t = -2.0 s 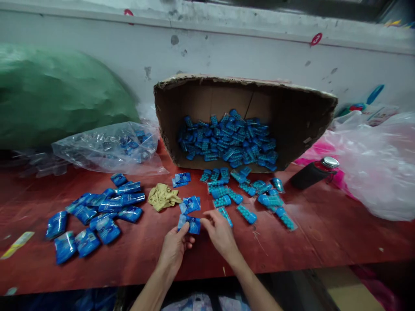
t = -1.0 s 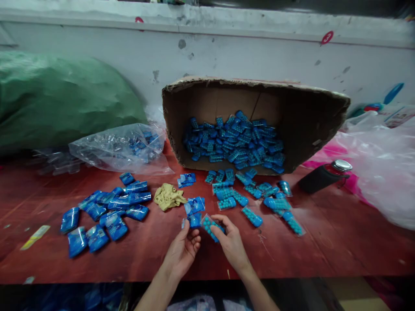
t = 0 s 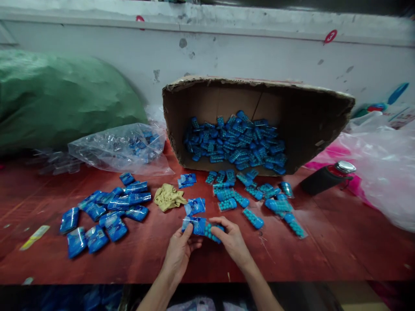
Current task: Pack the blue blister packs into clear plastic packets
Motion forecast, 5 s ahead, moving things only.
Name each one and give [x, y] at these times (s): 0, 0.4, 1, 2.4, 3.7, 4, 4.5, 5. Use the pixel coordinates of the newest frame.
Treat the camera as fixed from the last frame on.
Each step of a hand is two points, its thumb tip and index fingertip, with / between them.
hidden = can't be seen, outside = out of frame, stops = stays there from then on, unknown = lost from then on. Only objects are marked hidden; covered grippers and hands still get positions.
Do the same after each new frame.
blue printed plastic packet: [195, 225] [193, 227] [199, 236] [129, 212] stops
blue blister pack: [211, 232] [205, 233] [202, 243] hidden hidden hidden hidden hidden
left hand: [194, 225]/[196, 227] [195, 225]/[196, 227] [198, 234]/[204, 229] [158, 196]/[155, 188] [165, 190]/[168, 186] [172, 190]/[173, 187] [193, 217]/[195, 208] [194, 219]/[195, 211]
right hand: [212, 229]/[207, 223] [203, 236]/[200, 229] [206, 262]/[199, 218] [203, 230]/[198, 220] [170, 192]/[167, 186] [192, 206]/[189, 202] [215, 218]/[212, 206] [266, 215]/[268, 204]

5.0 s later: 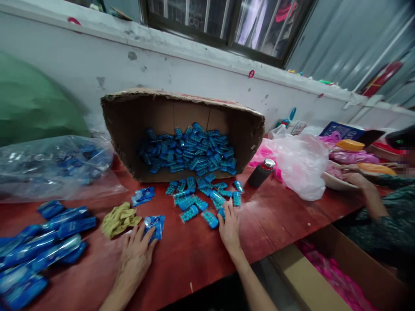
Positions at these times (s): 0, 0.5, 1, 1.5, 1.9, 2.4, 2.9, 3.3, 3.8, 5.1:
blue printed plastic packet: hidden hidden [145, 239] [146, 247] [138, 252] [146, 250] [146, 248] [145, 253] [145, 248] [143, 250]
blue blister pack: [189, 213] [189, 213] [189, 213] [189, 213] [189, 213] [189, 213] [189, 213] [188, 216] [174, 228] [163, 247]
left hand: [153, 239]/[155, 230] [142, 249]/[144, 236] [140, 245]/[133, 241] [147, 243]/[148, 250] [141, 249]/[139, 257] [148, 246]/[148, 252] [150, 244]/[152, 249] [142, 247]/[145, 258] [141, 245]/[144, 256] [137, 245]/[141, 253]
right hand: [223, 214]/[225, 204] [157, 238]/[153, 230] [159, 233]/[152, 229] [150, 237]/[150, 244] [156, 229]/[156, 235] [151, 243]/[151, 251] [154, 239]/[156, 253] [190, 221]/[187, 217] [173, 233]/[173, 224] [168, 253]/[162, 246]

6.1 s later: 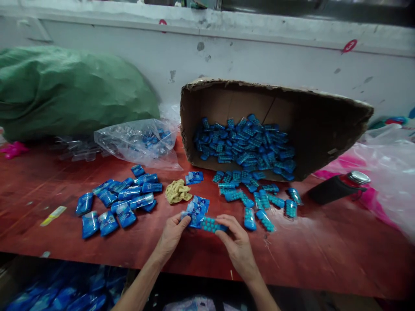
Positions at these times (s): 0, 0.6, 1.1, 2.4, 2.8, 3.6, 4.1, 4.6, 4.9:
blue printed plastic packet: [192, 220] [198, 224] [201, 228] [199, 226] [141, 202] stops
blue blister pack: [213, 226] [213, 230] [206, 231] [205, 231] hidden hidden hidden hidden hidden
blue printed plastic packet: hidden hidden hidden hidden hidden [196, 210] [197, 217] [201, 218] [196, 219]
blue blister pack: [250, 219] [250, 219] [250, 219] [250, 219] [250, 219] [250, 219] [250, 219] [250, 219] [241, 217]
left hand: [191, 216]/[193, 223] [196, 217]/[197, 220] [198, 222]/[202, 216] [202, 227]/[208, 225] [163, 200]/[164, 196] unknown
right hand: [219, 231]/[215, 223] [214, 232]/[212, 224] [210, 236]/[209, 215] [208, 237]/[206, 216] [202, 218]/[201, 206] [210, 214]/[203, 210] [204, 214]/[201, 218] [218, 212]/[217, 219] [240, 219]/[240, 212]

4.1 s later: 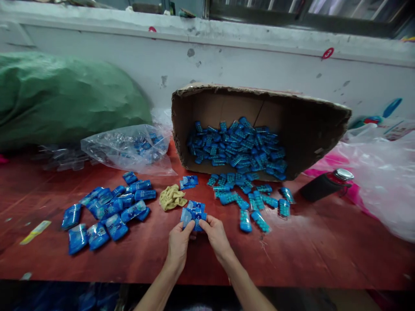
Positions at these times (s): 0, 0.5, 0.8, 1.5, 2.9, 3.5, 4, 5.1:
blue printed plastic packet: [193, 223] [196, 224] [191, 225] [192, 224] [197, 234] [200, 234] [197, 229] [130, 214]
blue blister pack: [245, 221] [245, 221] [236, 220] [211, 230] [201, 242] [204, 241] [203, 234] hidden
left hand: [196, 221]/[196, 223] [198, 222]/[198, 225] [191, 222]/[192, 229] [189, 220]/[192, 229] [196, 229]/[202, 225] [202, 231]/[207, 235] [201, 229]/[208, 228] [179, 195]/[181, 190]
right hand: [199, 219]/[196, 223] [213, 216]/[212, 223] [236, 222]/[235, 215] [211, 235]/[208, 223] [202, 257]/[202, 216] [207, 249]/[201, 218] [206, 240]/[206, 216] [196, 222]/[194, 208]

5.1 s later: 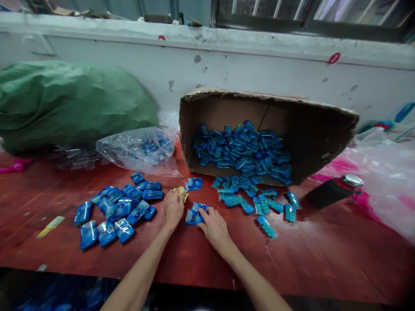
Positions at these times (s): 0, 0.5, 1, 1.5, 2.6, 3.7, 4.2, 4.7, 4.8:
blue printed plastic packet: hidden hidden [194, 220] [196, 224] [200, 223] [196, 228] stops
blue blister pack: [246, 206] [246, 206] [246, 206] [246, 206] [246, 206] [220, 219] [216, 225] [231, 216] [231, 219]
left hand: [185, 196]/[187, 191] [180, 203]/[181, 192] [184, 194]/[181, 189] [199, 223]/[200, 222] [204, 220]/[203, 222] [193, 227]/[192, 232] [191, 227]/[192, 233] stops
right hand: [202, 224]/[199, 209] [183, 199]/[180, 199] [202, 218]/[199, 220] [205, 225]/[201, 215] [205, 222]/[207, 228] [223, 224]/[219, 212] [216, 229]/[216, 219] [230, 215]/[228, 211] [231, 215]/[229, 212]

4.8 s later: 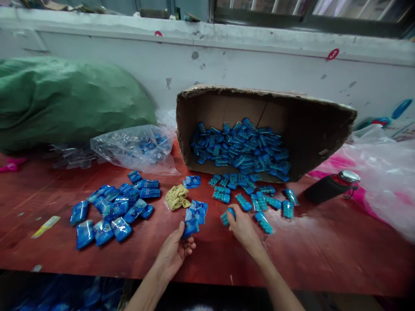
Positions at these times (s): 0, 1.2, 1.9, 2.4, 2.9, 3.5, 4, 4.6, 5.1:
blue printed plastic packet: [191, 227] [189, 224] [194, 224] [198, 230] [201, 232] [203, 232] [202, 232] hidden hidden
blue blister pack: [228, 217] [208, 227] [206, 230] [202, 238] [204, 238] [209, 237] [208, 238] hidden hidden
left hand: [186, 223]/[189, 232] [186, 219]/[187, 226] [188, 218]/[192, 220] [194, 223]/[200, 219] [198, 225]/[202, 223] [203, 230]/[207, 226] [205, 231]/[208, 230] [161, 213]/[166, 210] [177, 198]/[178, 189]
right hand: [228, 212]/[226, 210] [212, 232]/[213, 225] [208, 230]/[210, 225] [205, 243]/[205, 221] [207, 242]/[205, 216] [214, 241]/[212, 216] [213, 239]/[211, 217] [201, 220]/[199, 210] [182, 198]/[178, 194]

